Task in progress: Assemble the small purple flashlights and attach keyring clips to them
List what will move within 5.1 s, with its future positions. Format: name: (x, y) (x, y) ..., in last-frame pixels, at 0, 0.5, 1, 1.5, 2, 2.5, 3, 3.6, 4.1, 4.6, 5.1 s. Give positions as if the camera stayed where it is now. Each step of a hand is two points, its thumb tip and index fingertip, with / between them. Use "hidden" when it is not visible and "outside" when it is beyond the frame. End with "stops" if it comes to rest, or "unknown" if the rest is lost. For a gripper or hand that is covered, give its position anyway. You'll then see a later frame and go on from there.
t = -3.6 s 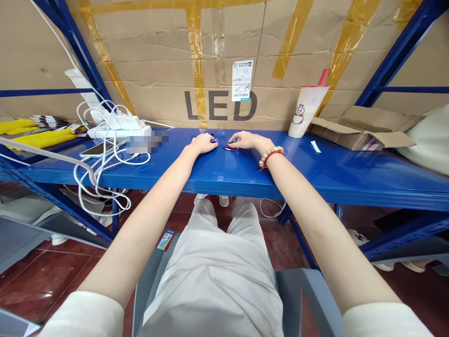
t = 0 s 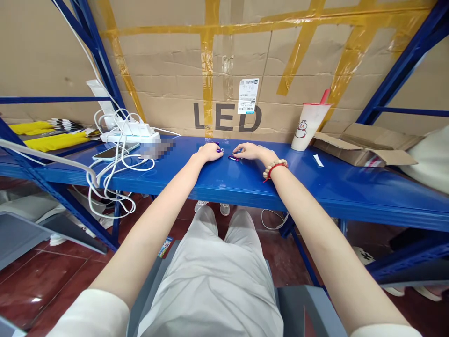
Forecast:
left hand: (224, 153)/(220, 155) (224, 154)/(220, 156) (223, 155)/(221, 155) (224, 155)/(222, 154) (223, 154)/(221, 155) (223, 148)/(220, 152) (211, 142)/(209, 145) (225, 155)/(222, 159) stops
right hand: (233, 156)/(233, 153) (233, 157)/(233, 154) (233, 157)/(235, 155) (234, 156)/(235, 154) (234, 157)/(234, 154) (233, 155)/(232, 151) (244, 143)/(237, 142) (239, 147)/(238, 148) (229, 154)/(232, 155) (238, 153)/(238, 150) (239, 153)/(236, 151)

